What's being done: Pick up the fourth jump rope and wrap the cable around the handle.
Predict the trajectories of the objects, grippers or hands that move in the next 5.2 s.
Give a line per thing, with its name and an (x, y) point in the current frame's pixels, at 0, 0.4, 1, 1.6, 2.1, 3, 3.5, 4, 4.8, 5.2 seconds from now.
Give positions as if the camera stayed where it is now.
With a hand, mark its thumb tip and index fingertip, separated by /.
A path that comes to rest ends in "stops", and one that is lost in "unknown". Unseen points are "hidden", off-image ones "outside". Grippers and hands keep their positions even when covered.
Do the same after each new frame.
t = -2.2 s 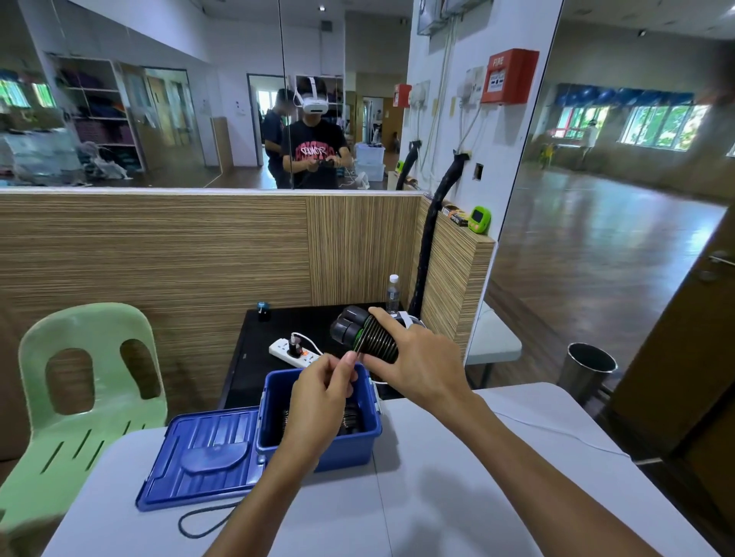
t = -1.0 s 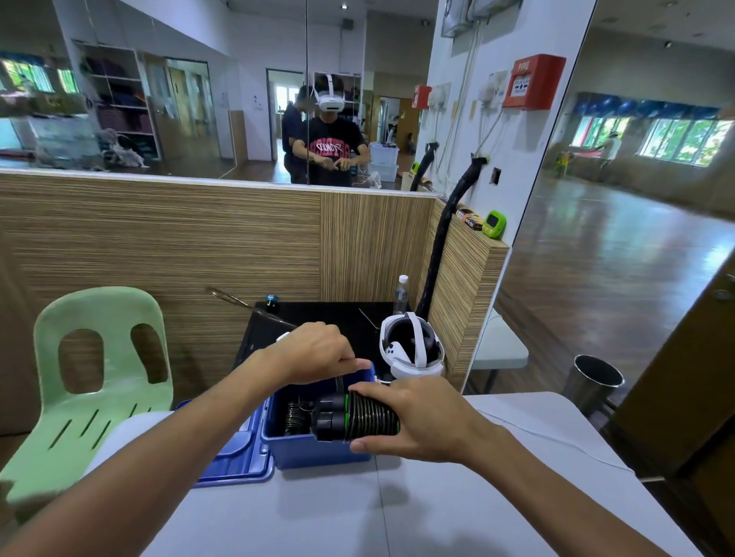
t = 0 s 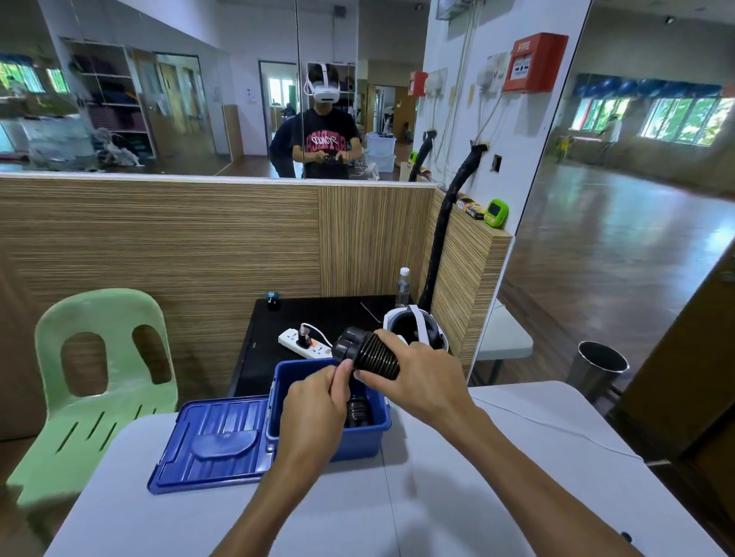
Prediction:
black jump rope with green-ringed handles: (376, 356) (380, 356) (378, 364) (382, 374) (384, 407) (360, 427) (369, 395) (368, 396) (371, 393) (376, 394)
left hand: (348, 359)/(342, 400) (354, 366)/(354, 401) (344, 382)/(351, 406) (351, 389)/(336, 428) (361, 428)/(326, 450) (363, 350)/(330, 353) (339, 376)/(347, 378) (347, 371)/(347, 371) (344, 379)/(344, 367) (348, 393)/(355, 379)
right hand: (356, 368)/(376, 329) (360, 368)/(380, 326) (362, 382)/(378, 327) (367, 396)/(377, 334) (372, 430)/(370, 359) (352, 459)/(349, 400) (351, 409)/(364, 354) (350, 415)/(364, 358) (355, 411)/(373, 362) (360, 411)/(377, 361)

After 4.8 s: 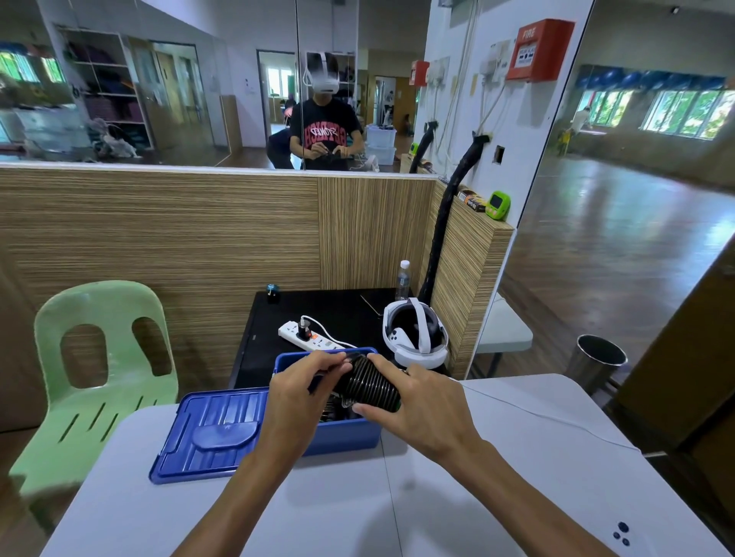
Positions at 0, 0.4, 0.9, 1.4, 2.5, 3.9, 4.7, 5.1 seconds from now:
black jump rope with green-ringed handles: (372, 385) (377, 386) (380, 389) (378, 397) (379, 398) (377, 398) (382, 392) (384, 396)
left hand: (345, 370)/(345, 358) (349, 384)/(356, 370) (359, 386)/(362, 377) (357, 381)/(356, 385) (358, 385)/(358, 384) (353, 388)/(354, 388) (357, 386)/(366, 372) (363, 396)/(372, 375)
right hand: (357, 402)/(374, 353) (362, 402)/(378, 353) (363, 407)/(378, 359) (360, 416)/(375, 370) (366, 416)/(380, 372) (368, 428)/(379, 374) (372, 425)/(384, 372) (369, 412)/(380, 362)

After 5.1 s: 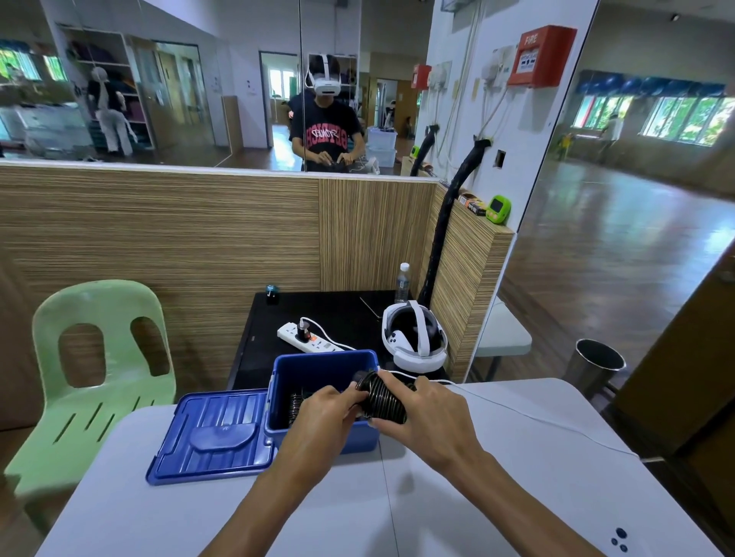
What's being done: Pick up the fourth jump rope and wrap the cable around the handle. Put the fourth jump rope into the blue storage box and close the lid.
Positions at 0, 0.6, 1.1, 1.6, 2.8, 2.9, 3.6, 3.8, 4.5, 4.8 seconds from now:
black jump rope with green-ringed handles: (382, 400) (378, 403) (375, 379) (379, 368) (350, 377) (352, 376) (347, 383) (349, 386) (351, 398) (351, 398)
left hand: (362, 399)/(371, 378) (359, 404)/(356, 398) (380, 401)/(373, 395) (389, 394)/(380, 389) (330, 356)/(328, 347) (322, 358)/(313, 345) (303, 376)/(290, 363) (303, 380)/(291, 365) (247, 389)/(235, 376) (186, 419)/(171, 413)
right hand: (367, 416)/(379, 365) (361, 418)/(368, 367) (370, 392)/(377, 348) (371, 377)/(387, 339) (340, 390)/(352, 349) (340, 388)/(349, 350) (337, 393)/(340, 364) (341, 404)/(343, 368) (283, 377)/(302, 345) (230, 392)/(245, 355)

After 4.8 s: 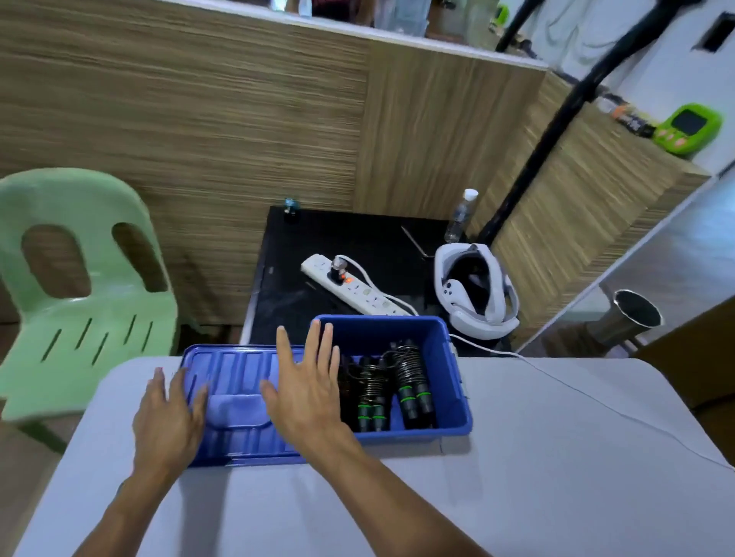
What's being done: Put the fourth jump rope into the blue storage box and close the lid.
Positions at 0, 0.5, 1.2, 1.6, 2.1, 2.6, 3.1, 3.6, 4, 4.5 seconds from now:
blue storage box lid: (234, 405) (247, 404) (297, 375) (380, 361) (388, 369) (378, 372) (382, 379) (377, 380) (381, 379) (384, 371)
left hand: (200, 393)/(180, 379) (168, 391)/(163, 395) (287, 358)/(298, 342) (356, 369)/(339, 330) (391, 388)/(376, 353) (379, 368)/(354, 333) (377, 385)/(356, 343) (332, 362)/(316, 366) (365, 372)/(333, 363) (384, 380)/(360, 340)
right hand: (262, 376)/(281, 324) (202, 408)/(218, 356) (280, 344)/(290, 288) (447, 349)/(439, 309) (411, 378)/(419, 367) (421, 362)/(435, 329) (421, 376)/(439, 342) (426, 370)/(436, 347) (423, 376)/(439, 345) (434, 365)/(454, 358)

